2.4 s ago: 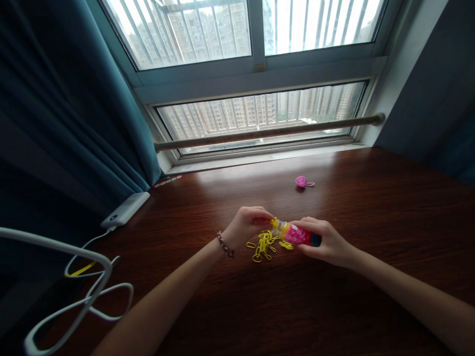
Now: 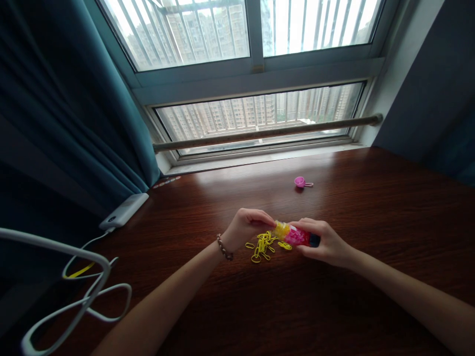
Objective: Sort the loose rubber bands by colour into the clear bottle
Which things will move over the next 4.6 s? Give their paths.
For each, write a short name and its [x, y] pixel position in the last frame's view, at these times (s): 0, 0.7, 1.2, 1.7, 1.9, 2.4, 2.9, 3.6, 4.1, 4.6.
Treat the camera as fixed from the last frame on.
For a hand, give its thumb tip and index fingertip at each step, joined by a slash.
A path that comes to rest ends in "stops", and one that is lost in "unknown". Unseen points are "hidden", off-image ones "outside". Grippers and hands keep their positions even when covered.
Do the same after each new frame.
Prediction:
clear bottle of coloured rubber bands: [296, 235] [295, 249] [297, 231] [254, 206] [241, 200] [247, 204] [252, 208] stops
left hand: [276, 229]/[276, 228] [289, 245]/[284, 232] [287, 244]/[289, 220] [255, 202]/[256, 195] [249, 205]/[243, 192] [250, 209]/[249, 198] [256, 216]/[257, 201] [257, 215]/[257, 201] [258, 217]/[257, 201] [256, 213]/[252, 199]
right hand: [299, 249]/[287, 231] [298, 260]/[282, 238] [298, 243]/[290, 220] [290, 246]/[287, 223] [284, 249]/[279, 235] [279, 240]/[277, 241] [274, 210]/[273, 209] [275, 206]/[269, 193] [276, 213]/[264, 195] [275, 208]/[266, 193]

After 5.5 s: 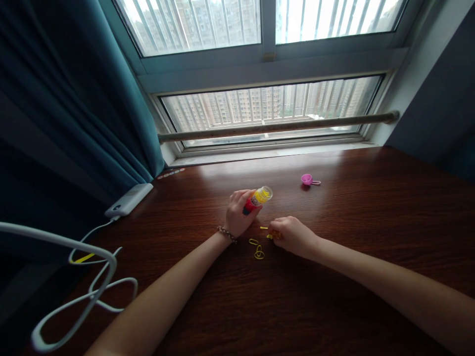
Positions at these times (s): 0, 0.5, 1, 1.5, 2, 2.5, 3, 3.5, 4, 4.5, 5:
clear bottle of coloured rubber bands: [257, 201] [260, 202] [264, 208] [263, 208] [263, 207] [264, 207] [249, 196] stops
bunch of yellow rubber bands: [272, 236] [284, 198] [281, 204] [279, 203] [276, 242] [276, 242] [276, 242] [276, 242] [276, 242] [272, 234] [257, 233]
left hand: [259, 206]/[256, 192] [262, 209]/[262, 196] [266, 217]/[268, 201] [265, 216]/[266, 200] [264, 216]/[268, 202] [265, 216]/[267, 201] [253, 202]/[247, 191] [246, 197]/[242, 187] [249, 197]/[243, 188] stops
right hand: [276, 238]/[271, 239] [282, 201]/[283, 197] [281, 204]/[285, 202] [283, 204]/[282, 202] [278, 207]/[274, 211] [279, 204]/[280, 205] [284, 198]/[281, 189] [277, 205]/[271, 197] [274, 223]/[271, 226] [279, 242]/[279, 234] [266, 247]/[256, 247]

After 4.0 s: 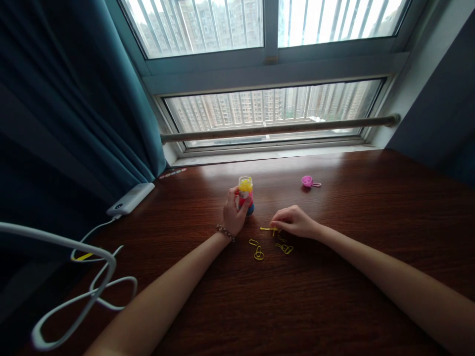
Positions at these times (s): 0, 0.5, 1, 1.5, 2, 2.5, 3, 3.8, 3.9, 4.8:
clear bottle of coloured rubber bands: [246, 196] [247, 196] [248, 196] [248, 196] [248, 195] [250, 196] [259, 202] [264, 208] [265, 210] [263, 206]
bunch of yellow rubber bands: [275, 243] [271, 235] [257, 234] [269, 232] [280, 230] [277, 230] [280, 201] [279, 203] [281, 204] [277, 232]
left hand: [249, 198]/[243, 189] [250, 199]/[244, 189] [251, 199]/[245, 190] [251, 199]/[245, 190] [251, 199]/[245, 190] [255, 201]/[249, 191] [261, 208]/[260, 194] [265, 217]/[267, 202] [265, 218]/[269, 204] [265, 213]/[261, 199]
right hand: [274, 224]/[271, 228] [279, 243]/[278, 235] [265, 248]/[256, 248] [270, 236]/[264, 237] [280, 230]/[280, 222] [279, 233]/[276, 235] [280, 205]/[280, 206] [281, 204]/[281, 205] [282, 205]/[285, 205] [280, 199]/[281, 200]

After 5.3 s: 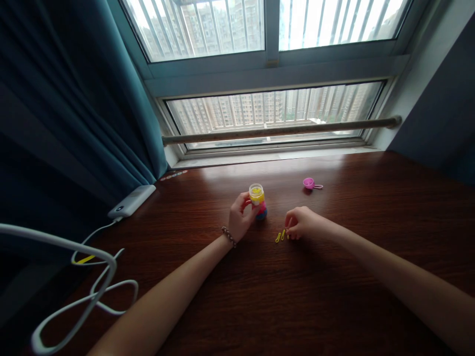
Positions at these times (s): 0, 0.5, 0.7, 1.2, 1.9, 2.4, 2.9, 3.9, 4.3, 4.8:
clear bottle of coloured rubber bands: [258, 203] [276, 208] [288, 195] [294, 194] [280, 209] [281, 209] [282, 208] [259, 208] [262, 209] [253, 202]
pink bottle cap with loop: [309, 183] [309, 183] [309, 183] [309, 183] [309, 183] [309, 183] [309, 183] [309, 183] [310, 187] [286, 203]
bunch of yellow rubber bands: [281, 236] [281, 236] [281, 236] [280, 232] [264, 207] hidden hidden hidden hidden hidden
left hand: [259, 206]/[256, 195] [272, 215]/[274, 200] [279, 220]/[272, 213] [278, 231]/[277, 236] [263, 208]/[261, 206] [264, 211]/[265, 200] [263, 211]/[264, 196] [266, 214]/[258, 202] [266, 213]/[261, 202] [258, 206]/[254, 194]
right hand: [286, 235]/[287, 229] [273, 220]/[271, 201] [284, 206]/[287, 192] [289, 202]/[294, 191] [286, 214]/[278, 198] [286, 214]/[279, 200] [286, 214]/[279, 199] [299, 192]/[302, 176] [311, 188]/[309, 182] [285, 210]/[285, 197]

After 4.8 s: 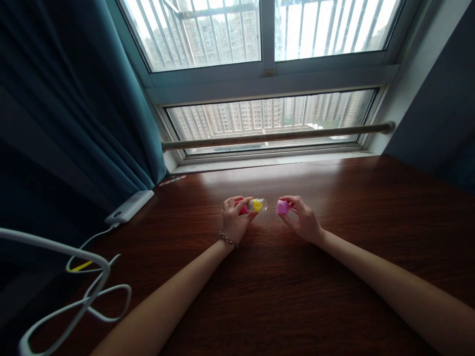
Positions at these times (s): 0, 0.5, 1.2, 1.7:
pink bottle cap with loop: [282, 208] [276, 215] stops
left hand: [256, 211]/[251, 199] [262, 217]/[262, 205] stops
right hand: [281, 215]/[282, 202] [279, 224]/[274, 210] [281, 219]/[280, 202] [282, 218]/[280, 202]

